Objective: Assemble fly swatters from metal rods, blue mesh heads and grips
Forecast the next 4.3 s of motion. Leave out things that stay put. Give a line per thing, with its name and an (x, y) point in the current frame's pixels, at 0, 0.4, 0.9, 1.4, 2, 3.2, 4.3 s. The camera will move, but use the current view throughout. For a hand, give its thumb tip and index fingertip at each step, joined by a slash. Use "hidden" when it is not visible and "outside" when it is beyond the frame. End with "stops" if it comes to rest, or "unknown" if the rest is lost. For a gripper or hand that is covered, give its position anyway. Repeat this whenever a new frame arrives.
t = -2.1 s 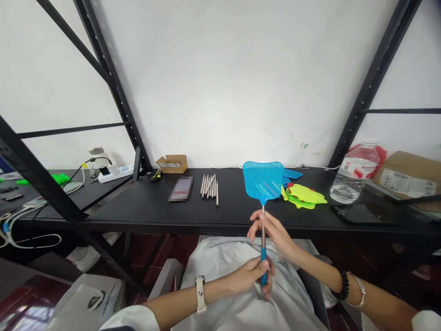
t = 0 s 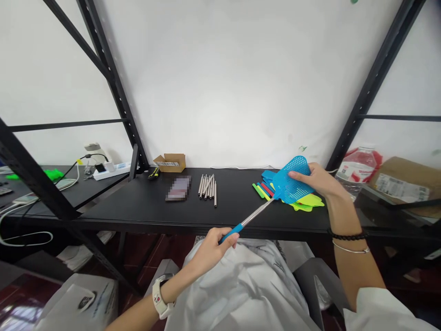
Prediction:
assembled blue fly swatter: (265, 206) (257, 203) (256, 207) (244, 199) (231, 186) stops
telescopic metal rod: hidden hidden hidden hidden hidden (203, 181) (209, 169)
left hand: (238, 234)/(230, 249) (230, 228)/(220, 239) (229, 229)/(221, 245) (229, 219)/(230, 230) (248, 196)/(245, 198) (206, 188)/(204, 191) (210, 173)/(213, 174)
right hand: (288, 174)/(288, 178) (281, 174)/(282, 179) (275, 178)/(277, 183) (285, 161)/(278, 162) (274, 177)/(270, 177) (282, 181)/(282, 182) (276, 181)/(275, 180)

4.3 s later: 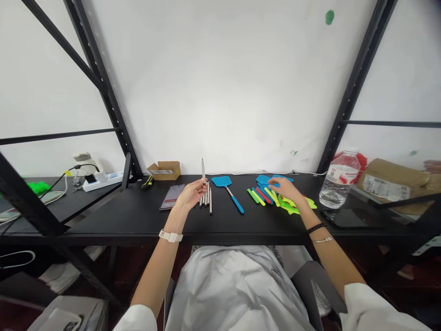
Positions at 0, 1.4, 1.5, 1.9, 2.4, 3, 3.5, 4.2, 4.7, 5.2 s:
telescopic metal rod: (203, 177) (239, 198) (239, 198) (241, 202) (239, 196) (234, 196) (229, 189) (233, 198) (221, 196) (218, 198)
left hand: (204, 180)/(208, 181) (237, 220)/(235, 218) (236, 221)/(233, 219) (231, 218)/(231, 218) (236, 201)/(232, 205) (225, 197)/(218, 205) (210, 192)/(199, 202) (231, 199)/(221, 209) (214, 199)/(217, 200) (213, 202)/(215, 201)
right hand: (270, 186)/(269, 185) (263, 182)/(259, 185) (263, 178)/(252, 181) (254, 183)/(254, 187) (248, 184)/(261, 196) (249, 191)/(249, 196) (259, 184)/(258, 190) (251, 184)/(239, 173) (283, 175)/(293, 174) (278, 181)/(281, 180)

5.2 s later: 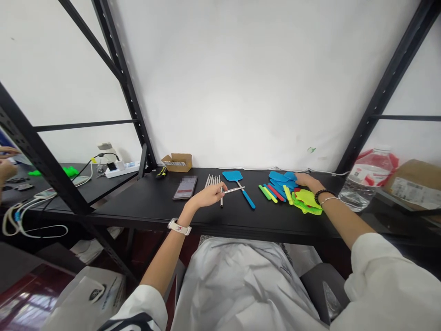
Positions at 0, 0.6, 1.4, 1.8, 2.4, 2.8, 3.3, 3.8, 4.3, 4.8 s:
telescopic metal rod: (229, 191) (229, 194) (235, 198) (237, 200) (239, 199) (239, 198) (241, 201) (242, 183) (261, 197) (269, 198)
blue mesh swatter head: (291, 177) (289, 187) (283, 212) (284, 211) (286, 211) (289, 211) (285, 208) (268, 151) (290, 164) (297, 155)
left hand: (225, 194)/(227, 194) (226, 193)/(220, 199) (236, 197)/(226, 204) (238, 198)/(227, 207) (243, 200)/(233, 206) (243, 199)/(235, 203) (243, 200)/(234, 208) (245, 182)/(242, 194) (265, 196)/(261, 208) (269, 199)/(265, 213)
right hand: (292, 179)/(294, 177) (274, 168)/(274, 174) (259, 194)/(263, 199) (258, 193)/(261, 198) (260, 193)/(264, 199) (258, 193)/(267, 198) (257, 194)/(262, 197) (282, 179)/(276, 181) (272, 179)/(260, 183) (281, 168)/(281, 180)

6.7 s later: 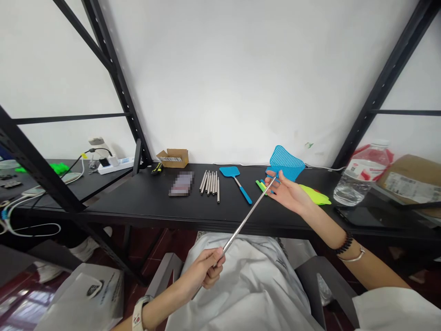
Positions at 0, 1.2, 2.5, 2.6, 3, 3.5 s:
telescopic metal rod: (245, 221) (245, 221) (235, 264) (235, 264) (234, 264) (235, 254)
blue mesh swatter head: (286, 164) (286, 164) (273, 175) (275, 175) (273, 181) (266, 164)
left hand: (223, 248)/(216, 266) (225, 248)/(223, 264) (249, 230)/(241, 248) (250, 229)/(242, 247) (251, 224)/(244, 242) (246, 216)/(251, 229)
right hand: (280, 170)/(269, 173) (277, 176)/(267, 180) (266, 188)/(257, 188) (266, 188)/(258, 188) (264, 188)/(256, 187) (254, 196)/(249, 209)

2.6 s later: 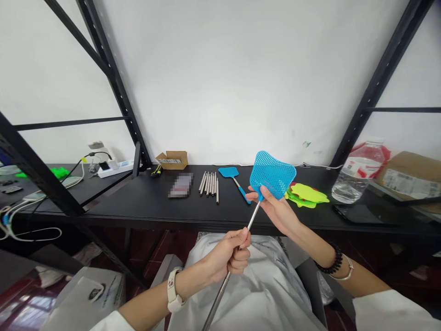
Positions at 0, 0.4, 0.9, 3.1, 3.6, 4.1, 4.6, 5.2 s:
telescopic metal rod: (234, 263) (233, 263) (234, 253) (276, 189) (278, 191) (265, 188) (248, 187) (237, 151)
blue mesh swatter head: (271, 175) (270, 180) (263, 164) (325, 65) (331, 63) (317, 69) (293, 92) (274, 36)
left hand: (248, 228)/(240, 246) (249, 223)/(243, 242) (245, 215)/(250, 228) (249, 257)/(244, 293) (247, 262)/(246, 303) (238, 248)/(234, 270) (221, 245)/(214, 266) (223, 221)/(211, 235)
right hand: (263, 187)/(255, 187) (262, 187)/(254, 187) (252, 196)/(247, 208) unknown

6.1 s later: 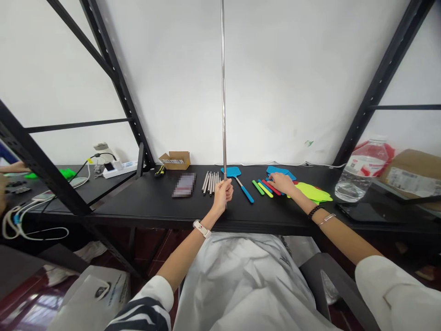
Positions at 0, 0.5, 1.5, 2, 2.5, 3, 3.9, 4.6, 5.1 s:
telescopic metal rod: (223, 87) (226, 86) (204, 86) (210, 76) (227, 79) (236, 79) (233, 74) (231, 80) (249, 86)
blue handle grip: (271, 185) (273, 185) (240, 195) (241, 195) (241, 195) (243, 200) (241, 196) (240, 197) (241, 203)
left hand: (232, 180)/(225, 190) (233, 181)/(227, 191) (228, 172)/(222, 183) (242, 154)/(234, 167) (246, 155)/(237, 168) (250, 167)/(240, 178) (241, 141)/(240, 158) (236, 141)/(238, 160) (245, 168)/(245, 183)
right hand: (268, 181)/(270, 180) (271, 181)/(271, 181) (239, 198)/(239, 194) (239, 198)/(238, 201) (239, 198)/(239, 201) (240, 198)/(239, 200) (239, 201)/(238, 203) (238, 200)/(239, 205) (238, 200)/(239, 208)

